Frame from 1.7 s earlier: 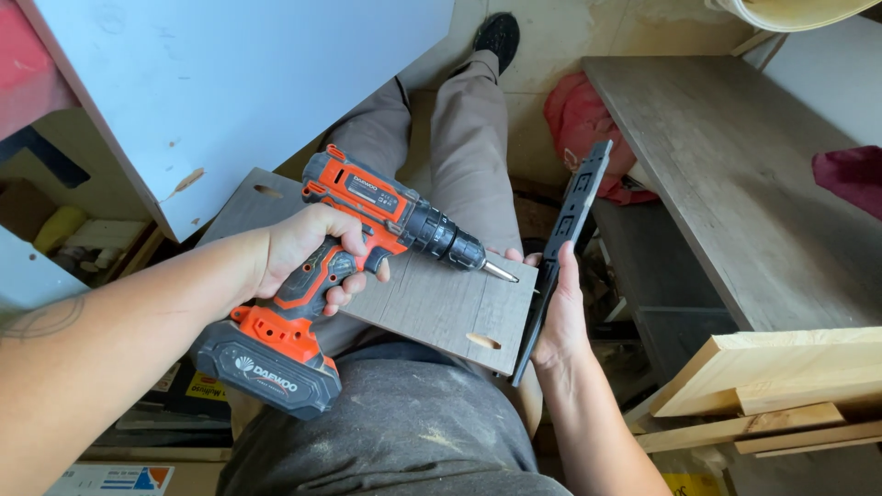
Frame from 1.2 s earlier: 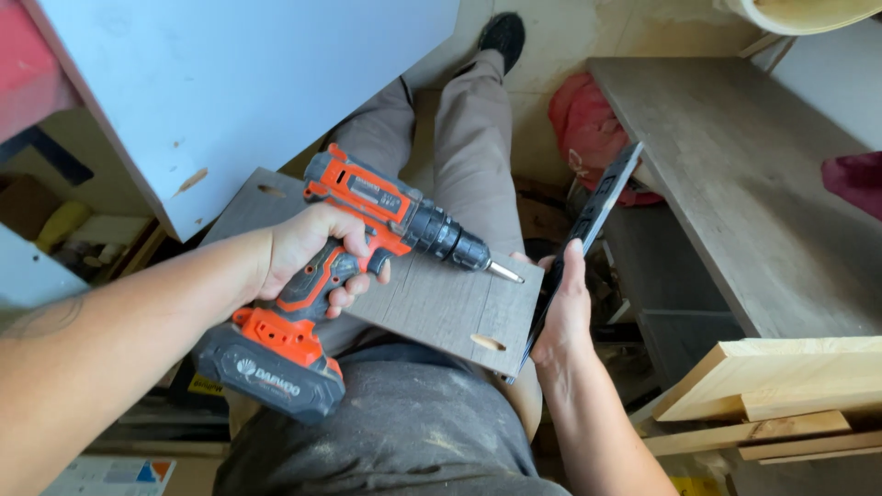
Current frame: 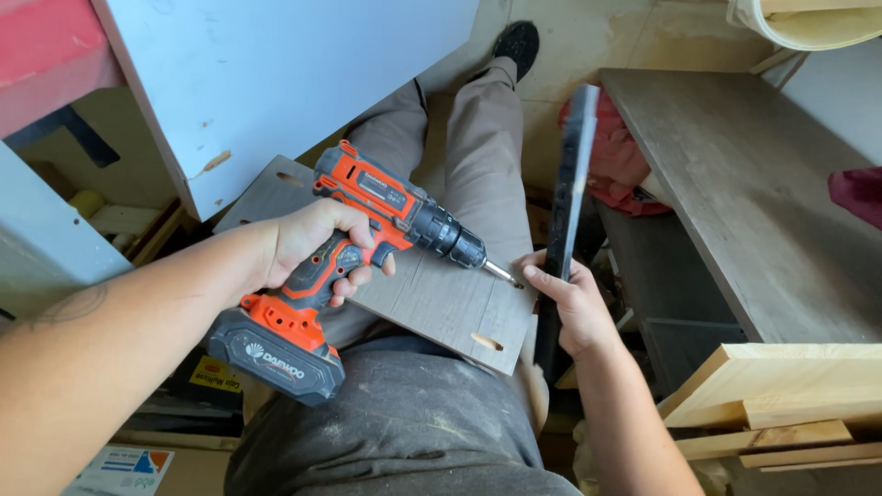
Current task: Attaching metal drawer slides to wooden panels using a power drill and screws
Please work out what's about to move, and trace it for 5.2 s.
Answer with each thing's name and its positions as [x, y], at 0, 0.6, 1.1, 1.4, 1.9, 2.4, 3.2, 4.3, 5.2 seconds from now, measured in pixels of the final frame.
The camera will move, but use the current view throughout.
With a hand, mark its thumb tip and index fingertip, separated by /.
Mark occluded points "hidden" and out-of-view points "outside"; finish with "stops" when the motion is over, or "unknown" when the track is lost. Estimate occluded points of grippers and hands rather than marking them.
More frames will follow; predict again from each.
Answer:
orange and black cordless drill: [364, 209] [349, 206] [349, 205] [348, 208] [341, 206] [328, 210] [335, 219] stops
black metal drawer slide: [562, 227] [576, 251] [576, 263] [576, 258] [578, 229] [562, 208] [591, 237] [591, 238] [543, 209]
small gray wooden panel with pocket holes: [395, 280] [395, 280] [395, 280] [395, 280] [395, 280] [376, 279] [382, 278] stops
left hand: [366, 248]/[389, 272] [355, 241]/[380, 266] [354, 245]/[381, 266] [351, 245]/[377, 265] [346, 246]/[373, 264] [335, 251]/[367, 265] [339, 262]/[369, 278] [349, 259]/[362, 278] [344, 256]/[347, 268]
right hand: [525, 265]/[529, 263] [552, 269]/[535, 275] [579, 258]/[545, 283] [581, 247]/[546, 271] [514, 280]/[543, 280] [502, 282]/[534, 269] [509, 299]/[544, 280] [510, 298]/[544, 281] [496, 287]/[517, 275]

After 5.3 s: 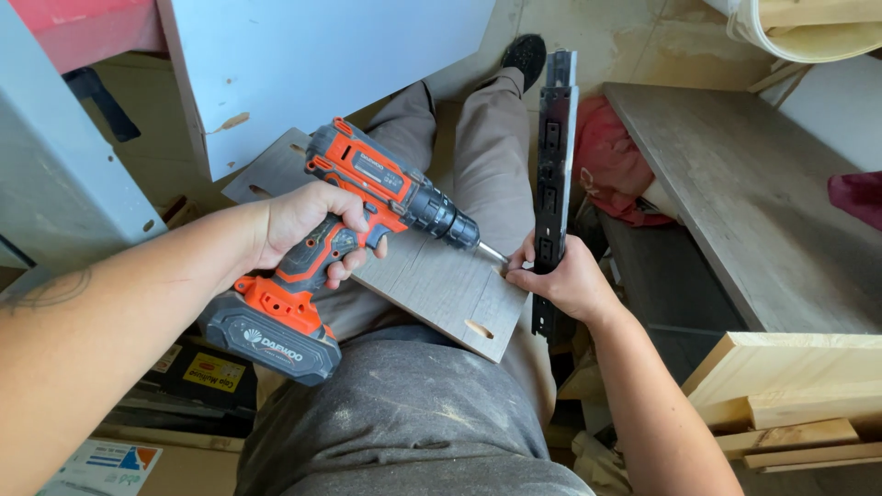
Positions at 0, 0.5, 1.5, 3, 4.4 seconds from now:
orange and black cordless drill: [361, 192] [296, 210] outside outside outside
black metal drawer slide: [553, 197] [525, 201] [177, 273] outside outside
small gray wooden panel with pocket holes: [395, 263] [393, 265] [406, 235] stops
left hand: [363, 229]/[375, 247] [326, 244]/[352, 268] [2, 447]/[101, 421] outside/[29, 380] outside
right hand: [508, 277]/[527, 263] [496, 277]/[512, 264] [287, 278]/[306, 269] outside [163, 183]/[141, 56]

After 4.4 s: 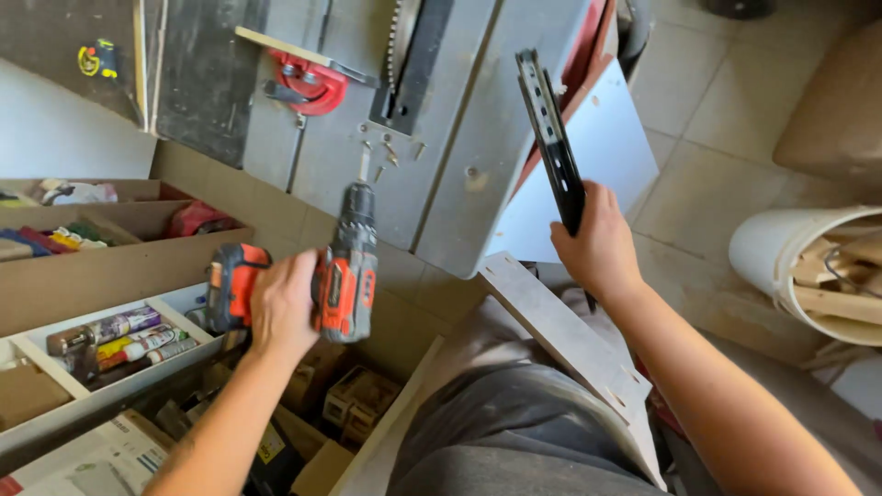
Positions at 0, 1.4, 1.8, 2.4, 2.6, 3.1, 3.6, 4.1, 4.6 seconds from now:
orange and black cordless drill: [335, 282] [275, 128] [275, 128] [275, 128] [275, 128] [275, 128] [275, 128] [275, 128] hidden
black metal drawer slide: [560, 172] [491, 138] stops
small gray wooden panel with pocket holes: [565, 335] [557, 331] [556, 331] [558, 331] [559, 333] [564, 331] [561, 330] [549, 326] [551, 315]
left hand: [322, 303]/[320, 255] [364, 242]/[364, 243] [480, 282]/[478, 284] [483, 300]/[484, 301] [486, 305]/[485, 307] [482, 301]/[490, 301] [484, 308]/[490, 302] [482, 286]/[481, 283] [480, 282]/[484, 277]
right hand: [558, 229]/[582, 193] [628, 380]/[621, 376] [626, 382]/[624, 368] [621, 389]/[634, 368] [623, 388]/[638, 368] [630, 381]/[642, 366] [627, 392]/[646, 375] [619, 388]/[659, 363] [632, 382]/[634, 355]

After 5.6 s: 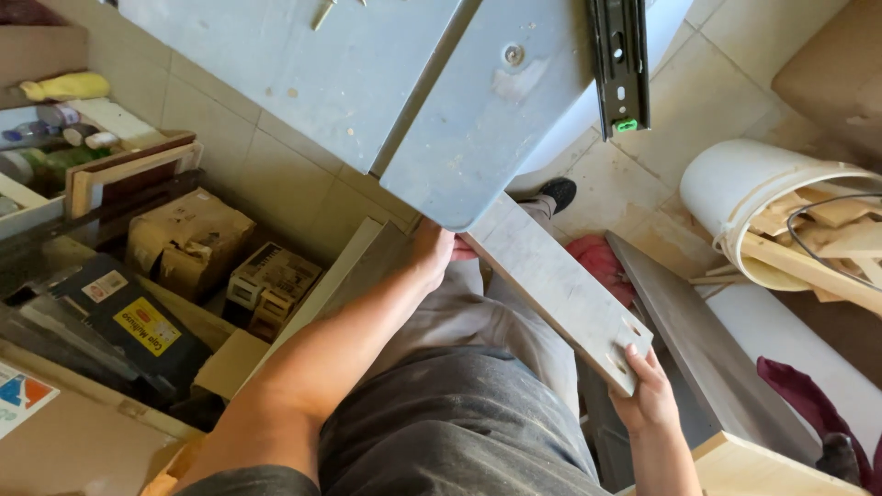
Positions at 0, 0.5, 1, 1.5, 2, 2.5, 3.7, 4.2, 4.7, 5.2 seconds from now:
small gray wooden panel with pocket holes: [551, 287] [555, 288] [568, 276] [608, 254] [599, 254] [573, 277] [560, 281] [542, 287] [542, 266] [570, 266]
left hand: [467, 219]/[476, 214] [462, 233]/[469, 227] [491, 221]/[489, 217] [541, 182]/[538, 186] [515, 204]/[514, 206] [503, 206]/[480, 213] [482, 215]/[478, 213] [456, 239]/[461, 231] [464, 232]/[452, 221] [485, 221]/[479, 216]
right hand: [629, 345]/[625, 323] [615, 355]/[646, 331] [619, 334]/[655, 334] [659, 316]/[683, 293] [687, 306]/[673, 293] [610, 381]/[644, 332] [624, 344]/[624, 326] [602, 365]/[598, 339] [586, 324]/[606, 303] [618, 319]/[642, 305]

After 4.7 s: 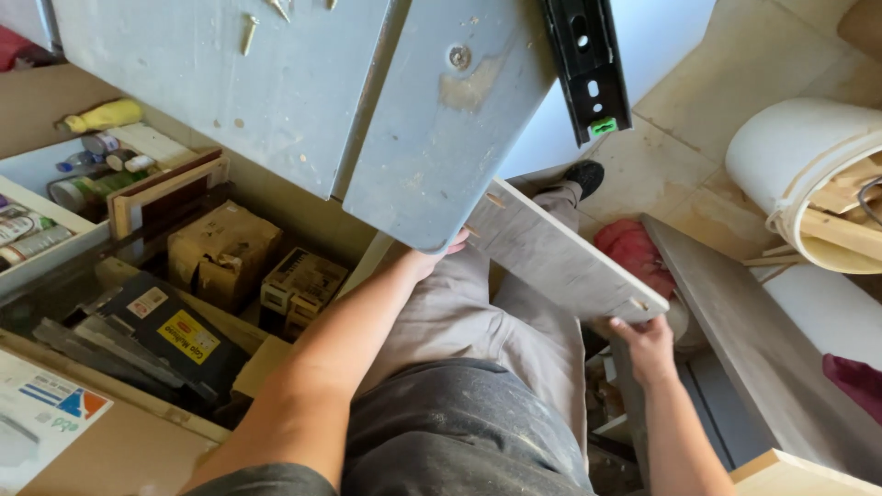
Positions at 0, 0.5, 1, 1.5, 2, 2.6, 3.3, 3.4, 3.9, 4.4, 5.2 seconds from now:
small gray wooden panel with pocket holes: [558, 262] [586, 261] [622, 242] [618, 271] [582, 282] [583, 273] [562, 281] [563, 280] [617, 245] [616, 276] [567, 279]
left hand: [469, 231]/[459, 220] [487, 220]/[483, 214] [513, 211]/[506, 213] [519, 219]/[524, 214] [501, 233]/[491, 237] [525, 219]/[516, 227] [482, 242]/[488, 245] [479, 239]/[481, 246] [491, 202]/[499, 211] [512, 225]/[513, 228] [495, 244]/[500, 239]
right hand: [611, 322]/[633, 297] [645, 316]/[672, 300] [726, 274]/[737, 273] [760, 326]/[726, 289] [632, 388]/[669, 335] [665, 347]/[658, 331] [630, 369]/[618, 344] [626, 363]/[621, 335] [720, 277]/[716, 268] [759, 370]/[710, 314] [650, 377]/[661, 336]

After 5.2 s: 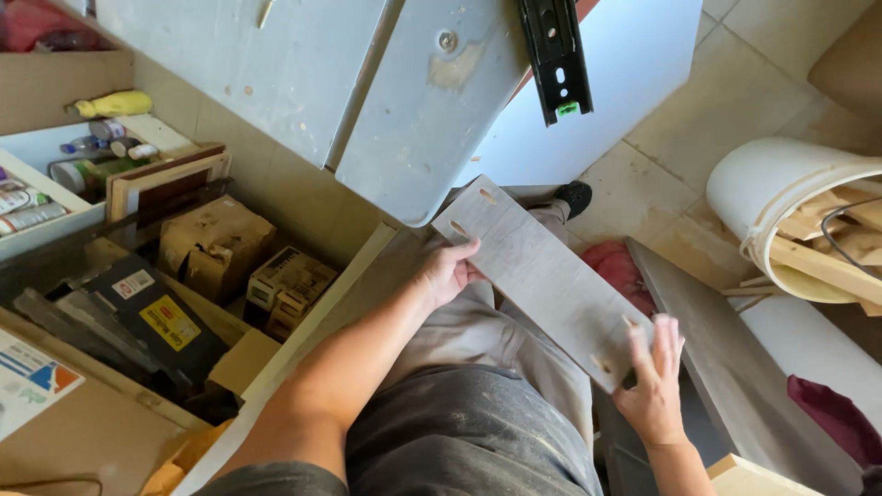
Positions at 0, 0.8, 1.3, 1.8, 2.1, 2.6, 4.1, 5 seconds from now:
small gray wooden panel with pocket holes: [544, 278] [580, 260] [597, 261] [568, 261] [549, 332] [555, 340] [556, 327] [512, 309]
left hand: [478, 241]/[484, 238] [477, 234]/[448, 209] [516, 217]/[519, 227] [493, 235]/[504, 248] [441, 284]/[437, 288] [515, 317]/[516, 320] [493, 298]/[511, 310] [492, 281]/[515, 281]
right hand: [617, 376]/[628, 335] [660, 321]/[686, 309] [705, 341]/[712, 326] [645, 329]/[658, 294] [605, 395]/[626, 336] [602, 411]/[581, 394] [629, 408]/[593, 380] [576, 412]/[554, 401]

